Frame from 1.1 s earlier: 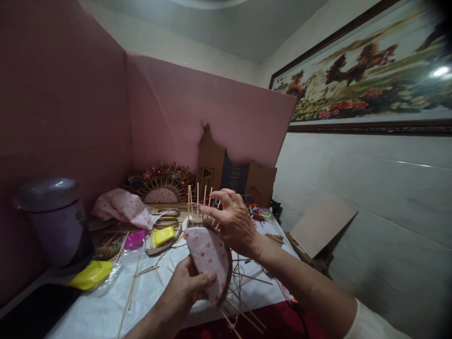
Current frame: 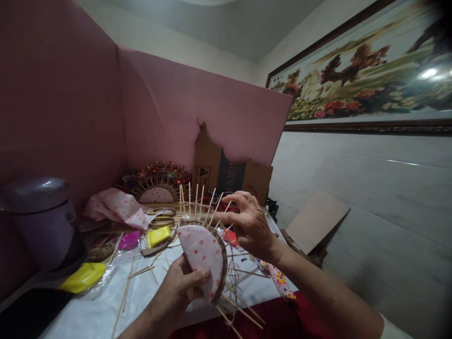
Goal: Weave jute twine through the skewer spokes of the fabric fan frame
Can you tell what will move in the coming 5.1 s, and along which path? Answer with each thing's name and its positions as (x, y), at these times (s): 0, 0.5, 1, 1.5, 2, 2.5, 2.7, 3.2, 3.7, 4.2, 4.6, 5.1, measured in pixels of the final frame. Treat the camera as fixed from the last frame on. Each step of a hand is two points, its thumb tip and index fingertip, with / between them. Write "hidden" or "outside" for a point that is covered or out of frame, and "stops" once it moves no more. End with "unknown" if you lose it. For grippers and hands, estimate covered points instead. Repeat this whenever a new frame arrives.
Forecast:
polka-dot fabric fan frame with bare skewer spokes: (202, 254) (204, 255) (202, 251) (201, 251) (201, 251) (198, 249) (197, 248) (193, 244) (185, 239) (179, 236) (185, 240) (194, 230)
jute twine strand: (210, 211) (210, 216) (218, 213) (223, 226) (226, 231) (229, 252) (230, 257) (230, 264) (231, 264) (228, 262) (217, 227) (199, 203)
left hand: (213, 271)/(213, 258) (213, 270)/(212, 257) (211, 265)/(210, 251) (210, 265)/(209, 251) (211, 264)/(208, 251) (209, 262)/(206, 248) (207, 260)/(204, 249) (205, 258)/(201, 248) (198, 252)/(193, 241) (193, 247)/(188, 243) (198, 254)/(196, 247) (182, 241)/(178, 234)
right hand: (230, 219)/(215, 214) (227, 224)/(212, 218) (234, 222)/(219, 216) (242, 231)/(228, 232) (244, 233)/(230, 233) (244, 257)/(233, 262) (244, 260)/(232, 265) (246, 275)/(234, 277) (264, 260)/(255, 258) (222, 281)/(217, 259) (216, 261)/(215, 262) (249, 248)/(253, 239)

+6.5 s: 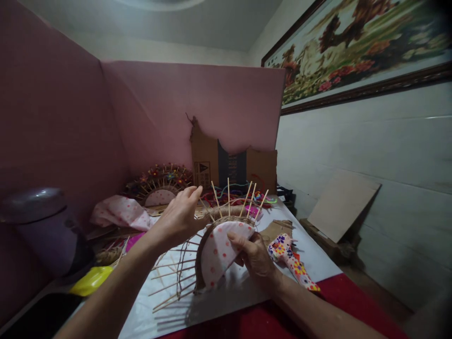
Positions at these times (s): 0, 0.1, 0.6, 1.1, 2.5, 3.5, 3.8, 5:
polka-dot fabric fan frame with bare skewer spokes: (220, 248) (220, 247) (220, 249) (218, 250) (212, 260) (221, 268) stops
jute twine strand: (187, 245) (187, 244) (187, 243) (185, 246) (183, 248) (194, 247) (192, 250) (190, 254)
left hand: (205, 217)/(204, 188) (203, 215)/(202, 188) (200, 210)/(203, 190) (200, 209)/(204, 195) (203, 210)/(214, 198) (212, 216)/(220, 202) (202, 233)/(206, 200) (206, 235)/(209, 201)
right hand: (230, 234)/(230, 242) (230, 234)/(232, 244) (230, 235)/(230, 242) (230, 234)/(233, 243) (233, 228)/(229, 238) (243, 217)/(235, 218) (243, 217)/(235, 219) (246, 216)/(238, 220)

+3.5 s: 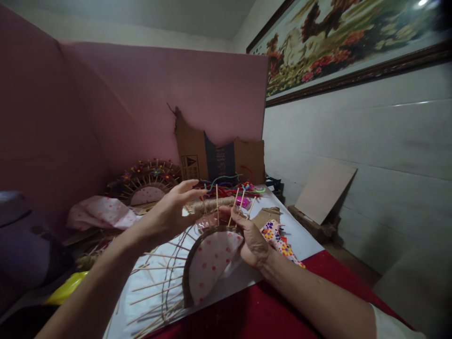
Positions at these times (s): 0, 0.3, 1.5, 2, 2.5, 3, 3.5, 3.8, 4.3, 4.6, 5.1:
polka-dot fabric fan frame with bare skewer spokes: (210, 259) (211, 258) (210, 258) (215, 249) (212, 254) (210, 253) (208, 254) (208, 258) (203, 262) stops
jute twine strand: (181, 242) (180, 245) (178, 249) (186, 233) (185, 234) (184, 232) (186, 229) (190, 223) (187, 225) stops
left hand: (199, 209)/(207, 194) (190, 228)/(193, 194) (193, 229)/(196, 194) (180, 245)/(186, 228) (178, 240)/(181, 240) (176, 238)/(180, 233) (177, 242)/(181, 241) (188, 233)/(188, 222) (184, 226)/(186, 231) (182, 230)/(182, 231) (179, 231)/(180, 230)
right hand: (231, 207)/(223, 209) (231, 208)/(223, 210) (233, 206)/(226, 210) (239, 203)/(232, 208) (236, 206)/(229, 210) (236, 206)/(229, 210) (237, 205)/(226, 209) (235, 207)/(225, 210) (222, 224)/(221, 214) (222, 221)/(220, 216) (225, 216)/(221, 214)

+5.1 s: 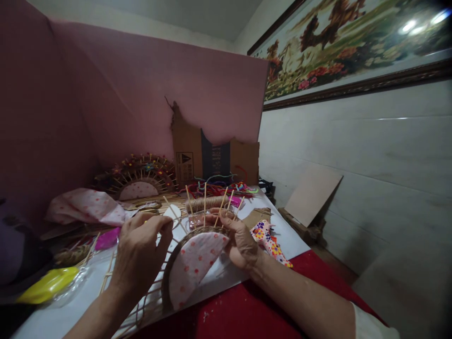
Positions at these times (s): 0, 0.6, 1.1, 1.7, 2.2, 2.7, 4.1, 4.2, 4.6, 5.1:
jute twine strand: (177, 222) (169, 216) stops
left hand: (170, 228)/(172, 226) (162, 223)/(162, 223) (164, 225)/(165, 226) (160, 225)/(161, 225) stops
right hand: (219, 213)/(214, 212) (232, 199)/(227, 202) (227, 208)/(229, 196) (228, 206)/(224, 211) (234, 203)/(230, 204) (222, 212)/(224, 213) (234, 200)/(229, 211) (234, 200)/(229, 210) (234, 198)/(234, 212) (232, 200)/(230, 214)

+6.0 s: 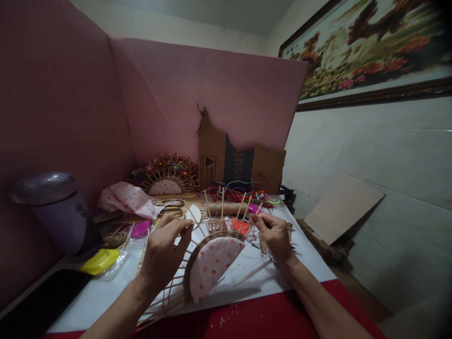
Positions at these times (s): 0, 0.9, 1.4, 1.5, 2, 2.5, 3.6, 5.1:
polka-dot fabric fan frame with bare skewer spokes: (211, 261) (212, 258) (212, 256) (214, 255) (209, 253) (212, 255) (227, 238) (234, 230)
jute twine strand: (199, 223) (199, 221) (200, 220) (200, 220) (192, 219) (184, 228) (194, 226) (198, 225)
left hand: (190, 229)/(195, 227) (191, 229)/(193, 227) (191, 227)/(192, 225) (190, 226)/(192, 225) (184, 224)/(188, 224) (176, 220)/(180, 211) (185, 234)/(192, 215) (191, 229)/(186, 212)
right hand: (252, 216)/(257, 231) (257, 211)/(255, 226) (253, 214)/(257, 226) (254, 212)/(256, 225) (223, 248)/(222, 259) (218, 249)/(214, 247) (231, 236)/(231, 239) (238, 230)/(241, 232)

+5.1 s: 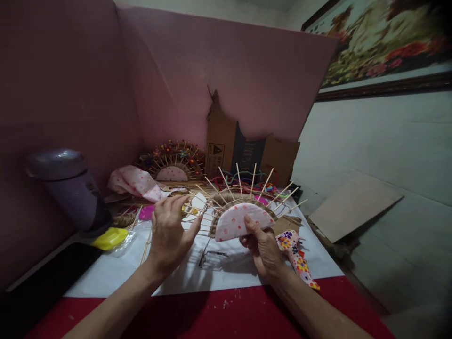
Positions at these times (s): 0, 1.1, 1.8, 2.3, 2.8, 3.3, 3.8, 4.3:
polka-dot fabric fan frame with bare skewer spokes: (241, 218) (243, 216) (243, 217) (243, 217) (262, 211) (238, 224) (243, 216) (245, 209)
jute twine strand: (204, 211) (201, 216) (201, 214) (205, 208) (214, 200) (224, 191) (233, 182) (218, 187)
left hand: (197, 214)/(192, 197) (199, 220)/(197, 218) (194, 218)/(196, 216) unknown

